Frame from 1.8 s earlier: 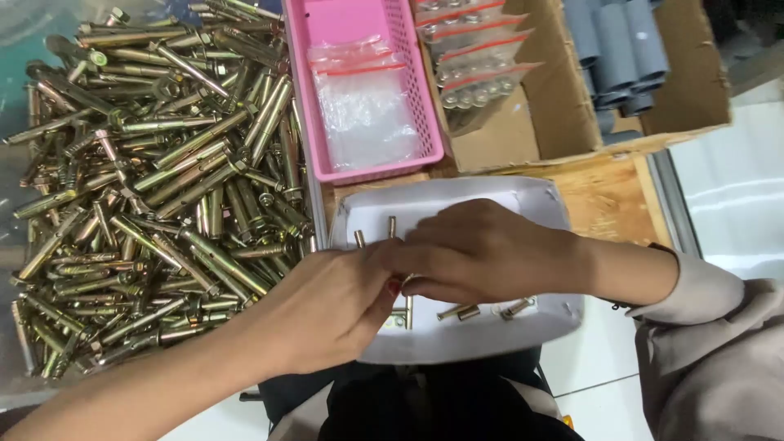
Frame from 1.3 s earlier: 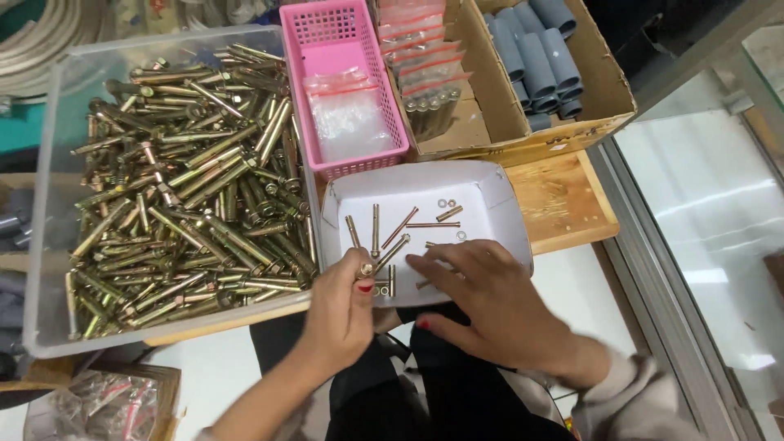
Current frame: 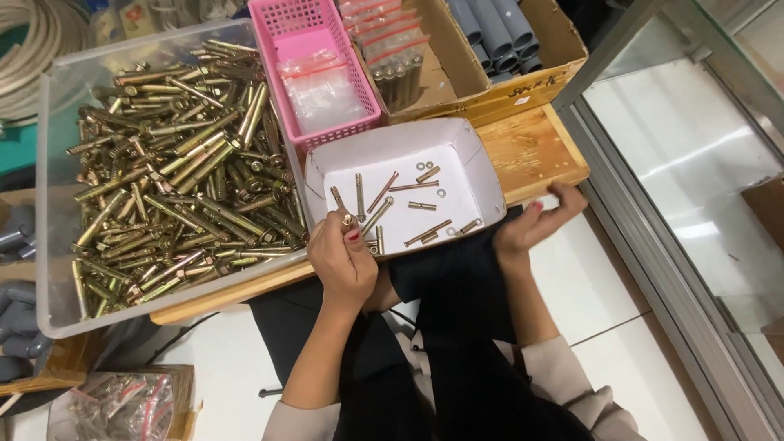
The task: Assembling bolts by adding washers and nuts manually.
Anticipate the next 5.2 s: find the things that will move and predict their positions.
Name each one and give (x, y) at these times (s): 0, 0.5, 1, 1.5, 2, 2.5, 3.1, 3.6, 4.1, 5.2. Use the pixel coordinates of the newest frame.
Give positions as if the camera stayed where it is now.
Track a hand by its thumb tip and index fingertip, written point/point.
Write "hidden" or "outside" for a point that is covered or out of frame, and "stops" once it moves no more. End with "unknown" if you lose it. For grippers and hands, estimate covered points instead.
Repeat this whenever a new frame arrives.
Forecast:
short gold anchor bolt: (348, 220) (342, 230) (345, 227) (344, 216) (343, 206) (275, 211) (321, 192) (353, 179) hidden (328, 185)
left hand: (346, 226)/(360, 240) (349, 232)/(363, 235) (350, 228)/(364, 235) (351, 220)/(363, 229) (347, 215)/(359, 229) (294, 220)/(317, 231) (336, 179)/(352, 166) (337, 187)/(358, 175) (341, 196)/(357, 182) (340, 202)/(345, 173)
right hand: (541, 203)/(552, 183) (522, 190)/(511, 174) (517, 183)/(510, 167) (495, 180)/(506, 166) (519, 187)/(502, 173) (529, 168)/(529, 156) (405, 241)/(378, 239) (362, 158)/(327, 149) (346, 153)/(333, 147) (353, 159)/(338, 153)

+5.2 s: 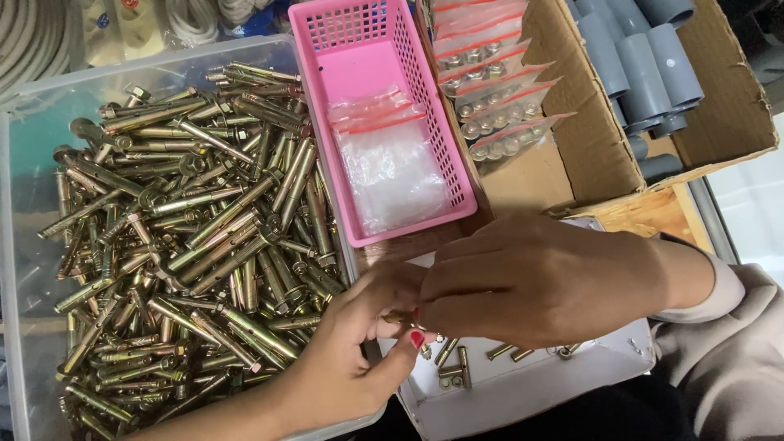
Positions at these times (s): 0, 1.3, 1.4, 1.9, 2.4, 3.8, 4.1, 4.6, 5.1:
short gold anchor bolt: (396, 318) (426, 330) (425, 325) (454, 317) (471, 334) (480, 335) stops
left hand: (411, 342)/(424, 309) (445, 346)/(450, 342) (440, 343)/(447, 326) (439, 326)/(457, 308) (457, 341)/(465, 322) (462, 340)/(471, 327) (454, 342)/(472, 321) stops
right hand: (452, 324)/(432, 322) (468, 335)/(455, 331) (473, 329)/(456, 326) (529, 313)/(511, 284) (523, 271)/(515, 263) (511, 365)/(521, 358) (503, 370)/(510, 347) (502, 367)/(496, 332) (518, 345)/(529, 302)

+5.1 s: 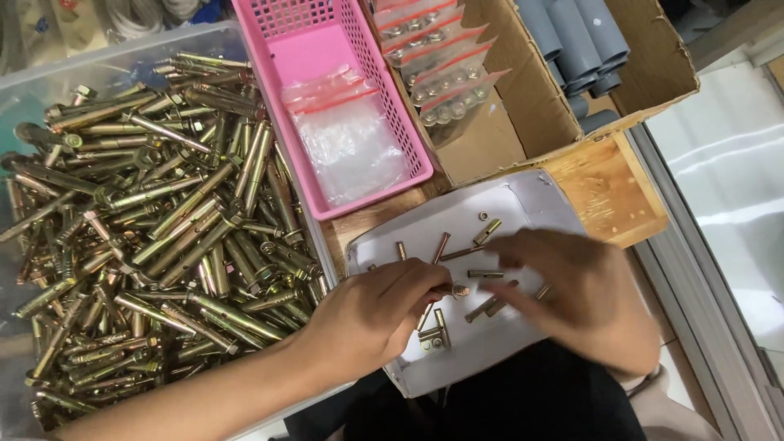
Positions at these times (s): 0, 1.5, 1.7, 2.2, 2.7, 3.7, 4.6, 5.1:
small hex nut: (483, 217) hidden hidden hidden (463, 284) stops
right hand: (486, 294)/(492, 254) (498, 236)/(479, 221) (508, 239)/(492, 222) (485, 296)/(468, 282) (482, 300)/(471, 279) (466, 299)/(476, 283) (472, 304)/(475, 285) (466, 314)/(472, 267)

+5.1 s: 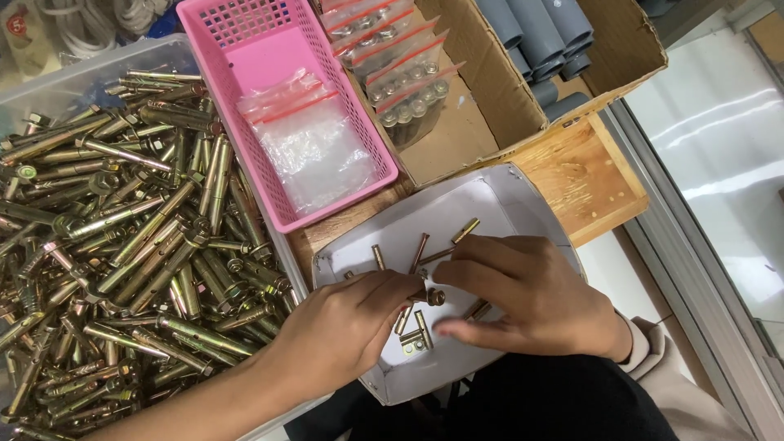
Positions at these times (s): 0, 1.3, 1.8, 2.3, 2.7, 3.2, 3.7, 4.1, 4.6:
short gold anchor bolt: (423, 295) (423, 294) (425, 303) (424, 297) (422, 296) (416, 285) (400, 274) (402, 263) (402, 263)
small metal washer: (432, 296) (432, 296) (436, 305) (435, 298) (435, 296) (431, 281) (416, 269) (405, 260) (405, 260)
small hex nut: (439, 298) (437, 296) (441, 305) (439, 298) (439, 296) (434, 281) (418, 267) (406, 257) (406, 257)
left hand: (399, 308)/(413, 286) (400, 305)/(412, 286) (398, 308)/(416, 290) (402, 304)/(415, 289) (402, 302)/(413, 288) (401, 299)/(408, 277) (393, 299)/(399, 262) (393, 300)/(402, 283) (394, 300)/(401, 288)
right hand: (439, 325)/(441, 276) (439, 332)/(469, 303) (440, 318)/(459, 305) (442, 309)/(447, 287) (451, 302)/(438, 286) (453, 283)/(443, 262) (471, 280)/(452, 257) (470, 295)/(446, 274) (470, 297)/(446, 273)

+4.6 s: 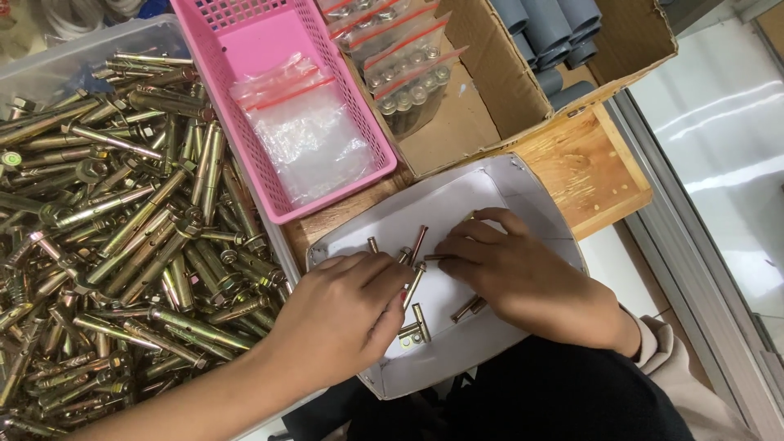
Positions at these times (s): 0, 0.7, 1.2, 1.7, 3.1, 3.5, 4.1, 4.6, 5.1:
long threaded bolt: (441, 257) (441, 272) (441, 278) (442, 289) (439, 272) (442, 275) (426, 306) (447, 296) (436, 294)
gold metal sleeve: (468, 219) (468, 219) (468, 219) (468, 219) (507, 246) (505, 261) (433, 303) (434, 296) (427, 291)
left hand: (394, 296)/(401, 283) (393, 298)/(401, 285) (397, 297)/(401, 280) (406, 297)/(413, 273) (390, 289)/(404, 267) (390, 289)/(406, 267) (421, 316)/(425, 268) (414, 303)/(412, 295) (410, 302)/(412, 280)
right hand: (472, 291)/(447, 267) (471, 287)/(447, 267) (450, 302)/(413, 271) (471, 301)/(481, 296) (527, 266)/(501, 248) (516, 279)/(498, 260) (452, 309)/(445, 289) (464, 326)/(444, 264) (488, 292)/(484, 280)

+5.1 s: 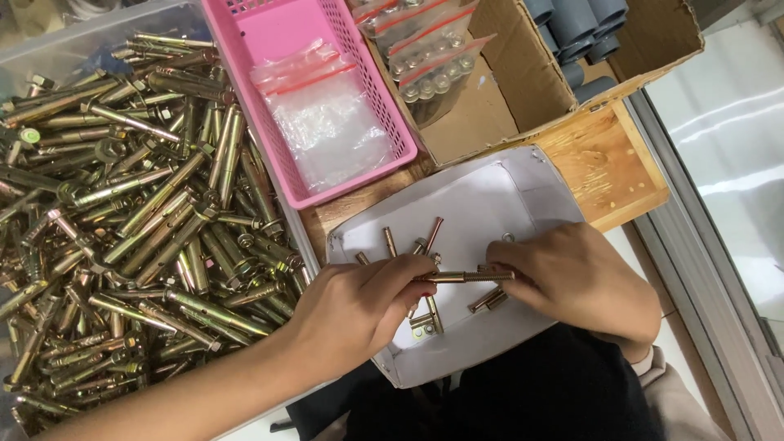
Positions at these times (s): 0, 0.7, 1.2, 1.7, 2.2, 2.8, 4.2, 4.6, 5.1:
gold metal sleeve: (495, 300) hidden hidden hidden (551, 258) (476, 281) (481, 285) (479, 284) (472, 271)
small metal washer: (507, 238) (507, 238) (507, 238) (507, 238) (507, 238) (507, 238) (512, 263) (506, 271) (499, 265)
right hand: (501, 282)/(497, 270) (492, 307)/(457, 290) (473, 276)/(439, 256) (466, 266)/(452, 253) (569, 270)/(594, 260) (485, 296)/(504, 258) (509, 273)/(530, 264) (511, 271)/(527, 268) (497, 269)/(520, 265)

